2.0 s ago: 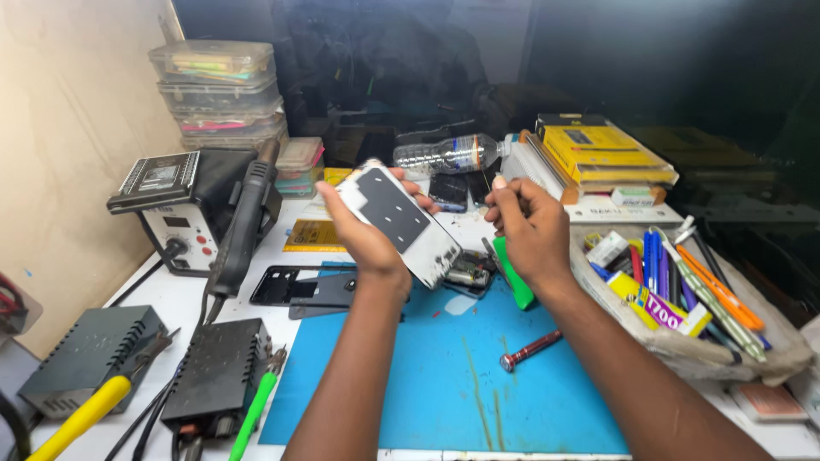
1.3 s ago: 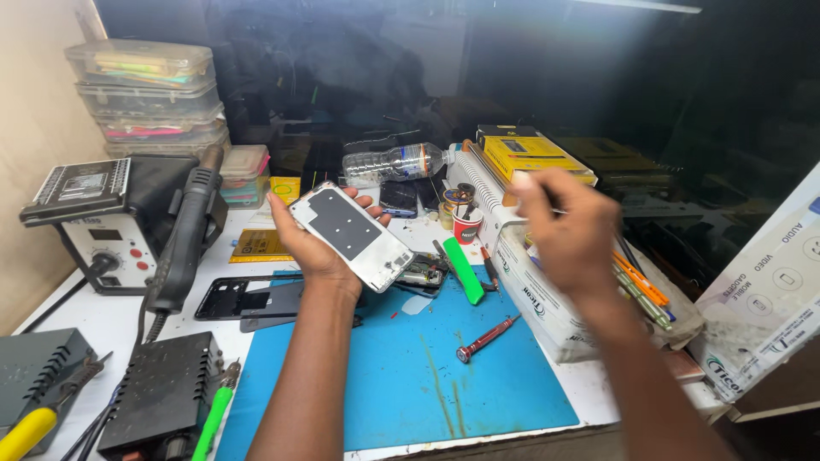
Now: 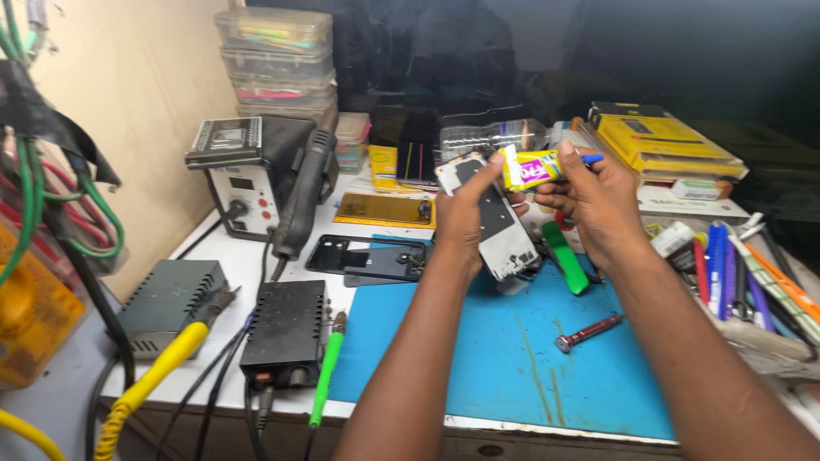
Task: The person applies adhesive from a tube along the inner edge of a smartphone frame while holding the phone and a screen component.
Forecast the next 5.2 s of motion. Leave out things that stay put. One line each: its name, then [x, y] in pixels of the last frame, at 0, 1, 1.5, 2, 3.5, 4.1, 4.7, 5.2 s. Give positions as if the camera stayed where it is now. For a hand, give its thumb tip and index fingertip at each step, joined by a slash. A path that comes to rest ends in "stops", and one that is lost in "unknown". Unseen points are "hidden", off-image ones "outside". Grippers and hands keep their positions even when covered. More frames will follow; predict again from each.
silver smartphone frame with black patch: [488, 218] [478, 218] [471, 217] [477, 215] [442, 199] [461, 201] [458, 178] [463, 175]
yellow T7000 adhesive tube: [536, 168] [525, 188] [514, 183] [523, 183] [469, 152] [507, 166] [514, 170] [510, 181]
small blue tube cap: [592, 159] [566, 180] [564, 171] [564, 177] [494, 282] stops
left hand: [498, 159]/[504, 162] [490, 189]/[481, 188] [482, 181]/[472, 179] [488, 184]/[473, 182] [441, 158]/[437, 163] [474, 168]/[461, 163] [480, 162]/[475, 162] [476, 164]/[473, 147]
right hand: [570, 142]/[553, 153] [571, 167]/[566, 198] [576, 163]/[567, 172] [567, 175]/[568, 163] [490, 263]/[492, 257] [569, 167]/[566, 157] [564, 178]/[562, 176] [547, 206]/[542, 204]

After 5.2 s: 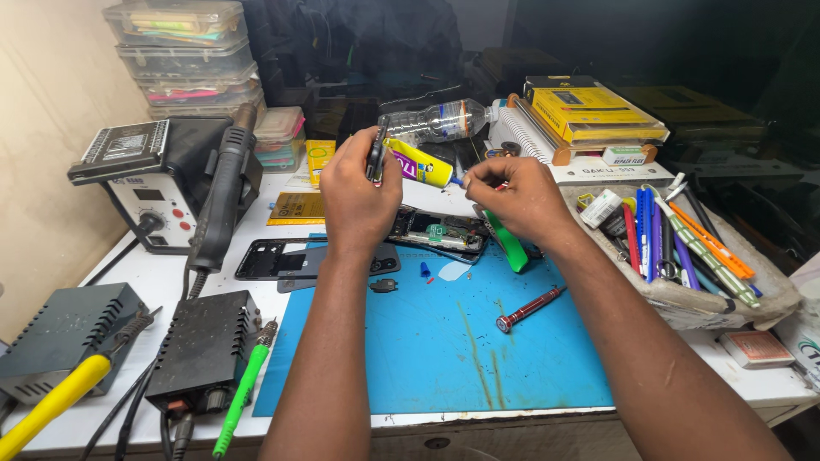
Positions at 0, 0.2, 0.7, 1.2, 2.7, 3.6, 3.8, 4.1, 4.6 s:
silver smartphone frame with black patch: [377, 166] [379, 169] [366, 182] [366, 183] [372, 191] [383, 218] stops
left hand: [388, 153]/[383, 136] [389, 159]/[381, 136] [379, 153]/[381, 161] [378, 162]/[380, 164] [384, 165]/[384, 168] [394, 172]/[392, 179] stops
right hand: [471, 187]/[469, 186] [462, 194]/[462, 199] [477, 160]/[467, 163] [469, 167]/[467, 160] [476, 167]/[475, 162] [478, 168]/[476, 158] [478, 166]/[478, 156] [474, 172]/[475, 163] [474, 173]/[474, 165]

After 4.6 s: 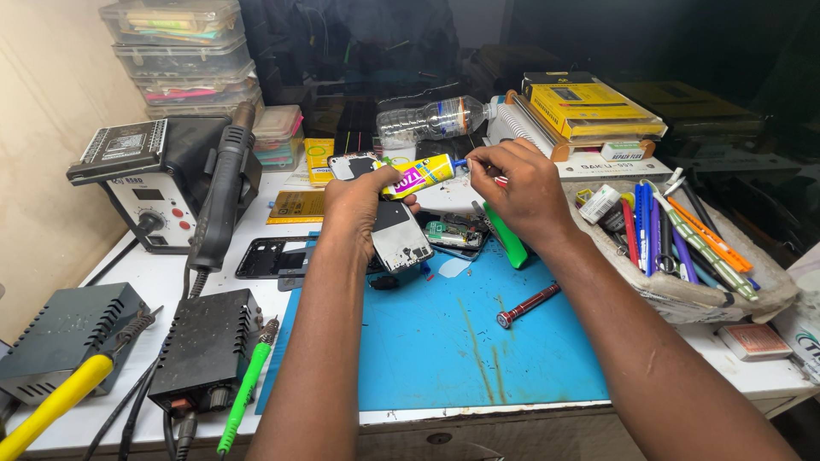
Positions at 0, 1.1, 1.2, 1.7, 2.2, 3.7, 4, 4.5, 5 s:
silver smartphone frame with black patch: [386, 215] [388, 208] [388, 208] [385, 206] [390, 209] [396, 211] [398, 208] [417, 215] [421, 221]
yellow T7000 adhesive tube: [419, 175] [423, 171] [423, 170] [417, 163] [419, 163] [428, 167] [428, 161] [471, 149] [455, 159]
left hand: [398, 171]/[397, 176] [405, 166]/[400, 168] [404, 170]/[397, 170] [397, 159]/[393, 162] [400, 165]/[398, 171] [409, 167]/[409, 172] [407, 164]/[407, 168] [440, 164]/[439, 171] [438, 187]/[439, 190]
right hand: [472, 168]/[473, 160] [476, 167]/[475, 161] [476, 167]/[476, 162] [485, 149]/[480, 147] [480, 149]/[478, 143] [492, 153]/[492, 153] [520, 126]/[505, 158] [484, 143]/[469, 150] [453, 176]/[449, 156]

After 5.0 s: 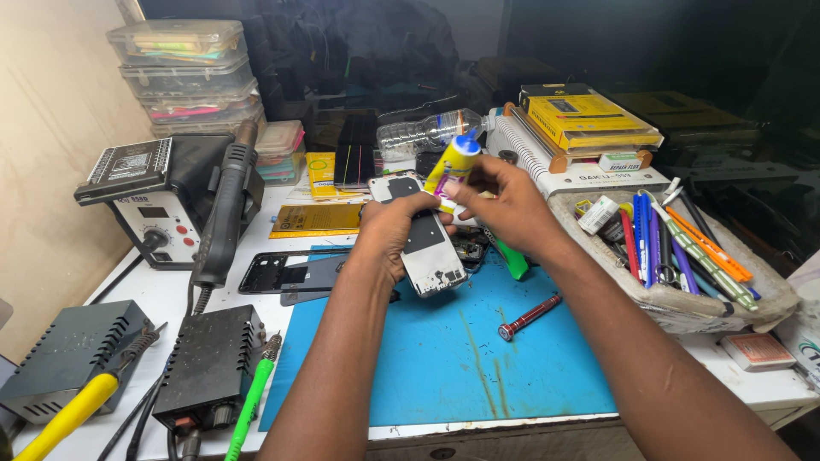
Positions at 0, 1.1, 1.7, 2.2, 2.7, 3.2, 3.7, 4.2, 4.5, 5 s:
silver smartphone frame with black patch: [419, 233] [417, 240] [423, 228] [435, 228] [434, 221] [425, 218] [415, 214] [420, 212] [424, 215] [426, 218]
yellow T7000 adhesive tube: [452, 172] [433, 196] [460, 156] [510, 123] [498, 124] [444, 155] [432, 166] stops
left hand: [436, 199]/[436, 202] [425, 193]/[431, 201] [438, 181]/[440, 185] [364, 158]/[445, 177] [347, 172]/[437, 164] [335, 167]/[422, 157] [329, 167]/[399, 151] [346, 159]/[410, 148] [351, 163]/[406, 147] [355, 165]/[406, 148]
right hand: [450, 189]/[446, 169] [436, 218]/[437, 198] [452, 189]/[446, 181] [514, 136]/[501, 135] [516, 130]/[509, 119] [460, 159]/[455, 146] [448, 174]/[450, 153] [443, 175]/[447, 150] stops

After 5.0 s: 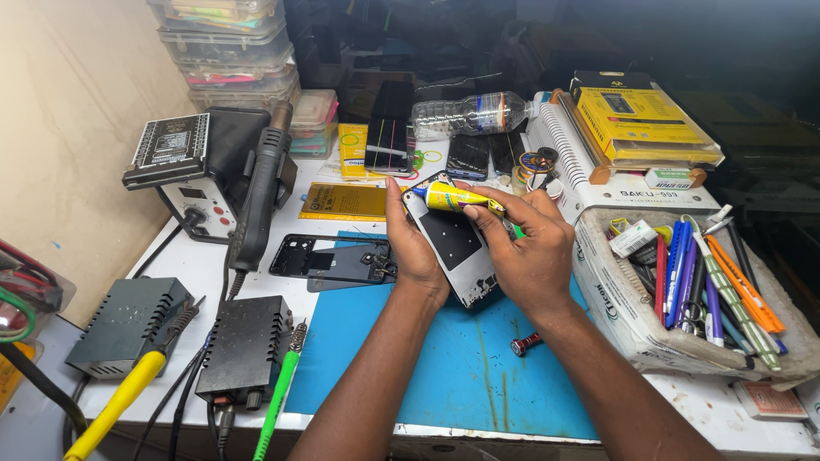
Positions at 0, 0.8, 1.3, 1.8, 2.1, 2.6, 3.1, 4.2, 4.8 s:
yellow T7000 adhesive tube: [456, 199] [455, 201] [455, 200] [453, 202] [452, 203] [454, 202] [460, 200] [485, 182] [473, 191]
left hand: [386, 182]/[438, 166] [387, 182]/[439, 167] [389, 181]/[442, 170] [389, 181]/[446, 170] [389, 179]/[449, 171] [384, 177]/[456, 170] [403, 183]/[459, 176] [426, 175]/[489, 194] [421, 173]/[487, 195]
right hand: [470, 210]/[475, 184] [468, 213]/[472, 183] [468, 212]/[474, 184] [466, 214]/[469, 185] [466, 213]/[470, 184] [467, 213]/[471, 182] [476, 209]/[479, 184] [501, 192]/[508, 171] [495, 198]/[495, 181]

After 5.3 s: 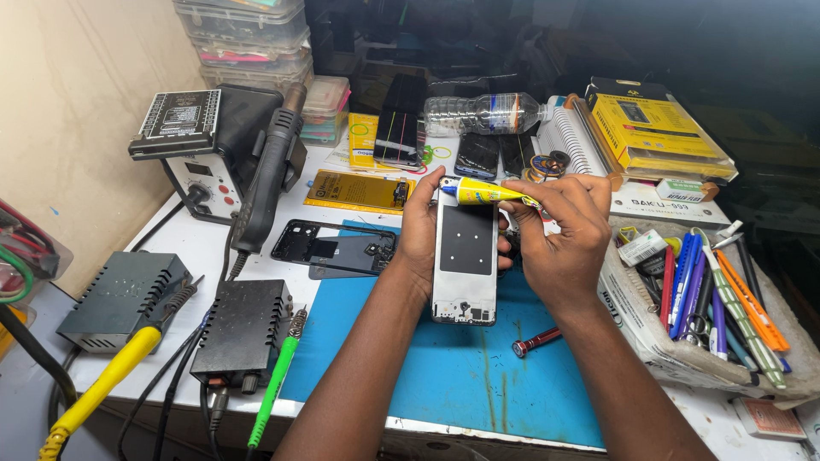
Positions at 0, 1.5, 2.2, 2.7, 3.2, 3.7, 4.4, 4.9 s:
silver smartphone frame with black patch: [466, 250] [461, 246] [457, 242] [454, 239] [451, 237] [447, 234] [444, 231] [439, 228]
yellow T7000 adhesive tube: [487, 192] [476, 205] [472, 209] [468, 213] [465, 216] [461, 219] [458, 224] [455, 228]
left hand: [436, 169]/[500, 195] [425, 165]/[492, 187] [419, 164]/[490, 181] [416, 161]/[490, 179] [414, 161]/[485, 176] [409, 159]/[481, 174] [402, 159]/[462, 161] [400, 157]/[466, 166]
right hand: [515, 201]/[508, 184] [511, 210]/[499, 190] [501, 211]/[494, 196] [497, 213]/[491, 200] [496, 213]/[488, 201] [496, 217]/[482, 203] [493, 222]/[477, 211] [489, 226]/[477, 213]

